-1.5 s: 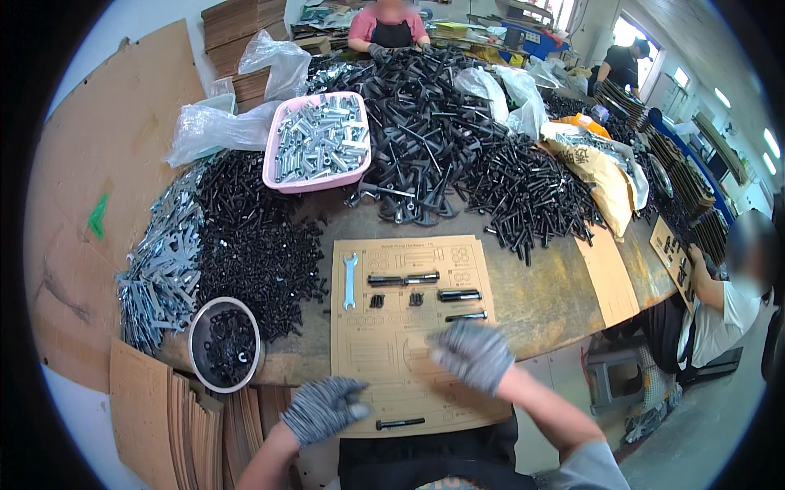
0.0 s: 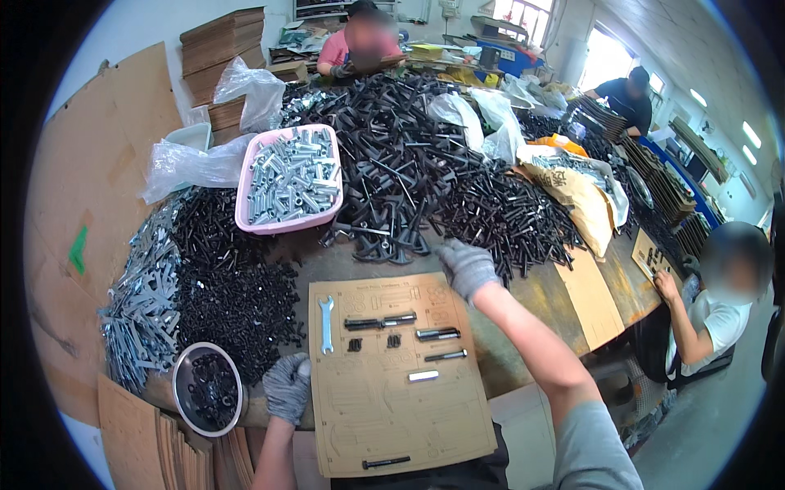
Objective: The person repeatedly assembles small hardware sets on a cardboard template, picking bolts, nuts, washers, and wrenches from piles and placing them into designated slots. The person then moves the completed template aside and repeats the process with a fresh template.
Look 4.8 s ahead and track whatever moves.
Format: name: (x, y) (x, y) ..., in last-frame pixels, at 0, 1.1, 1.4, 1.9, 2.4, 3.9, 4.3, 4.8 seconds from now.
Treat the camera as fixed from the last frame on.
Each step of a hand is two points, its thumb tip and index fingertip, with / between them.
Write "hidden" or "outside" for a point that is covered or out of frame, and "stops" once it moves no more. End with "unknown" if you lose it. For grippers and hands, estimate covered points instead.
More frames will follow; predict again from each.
black T-handle pin: hidden (415, 411) (405, 400) (364, 436) (372, 438) (364, 440) stops
left hand: (308, 365)/(303, 360) (351, 387)/(355, 372) (377, 410)/(384, 388) (341, 438)/(333, 425) (359, 431)/(349, 403) (217, 399)/(211, 386) (220, 400)/(215, 390) (200, 380)/(199, 379)
right hand: (445, 261)/(439, 251) (442, 399)/(439, 393) (435, 402)/(432, 391) (402, 439)/(401, 427) (454, 397)/(454, 384) (464, 353)/(460, 347) (462, 357)/(459, 347) (497, 343)/(494, 336)

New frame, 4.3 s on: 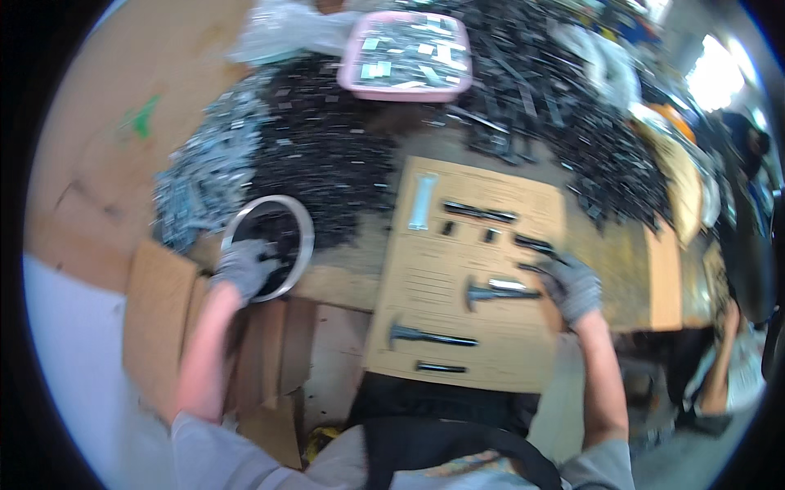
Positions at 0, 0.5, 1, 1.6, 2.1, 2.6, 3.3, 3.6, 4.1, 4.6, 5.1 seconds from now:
handful of black washers: hidden (253, 242) (469, 168) (457, 178) (454, 186) (459, 187) (459, 187) (460, 192) (454, 193) (454, 189) (457, 184)
left hand: (273, 265)/(270, 254) (257, 241)/(256, 240) (463, 172)/(461, 173) (448, 169)/(443, 171) (445, 266)/(443, 263) (469, 269)/(464, 263) (433, 198)/(445, 193) (444, 190)/(452, 187) (449, 193)/(447, 187) (446, 185)/(442, 180) (446, 241)/(447, 233)
right hand: (546, 278)/(546, 266) (584, 275)/(585, 266) (469, 178)/(471, 169) (468, 182)/(465, 175) (475, 188)/(456, 184) (489, 261)/(493, 255) (484, 203)/(478, 199) (474, 198)/(468, 193) (464, 195)/(468, 193) (467, 186)/(472, 183) (504, 263)/(504, 256)

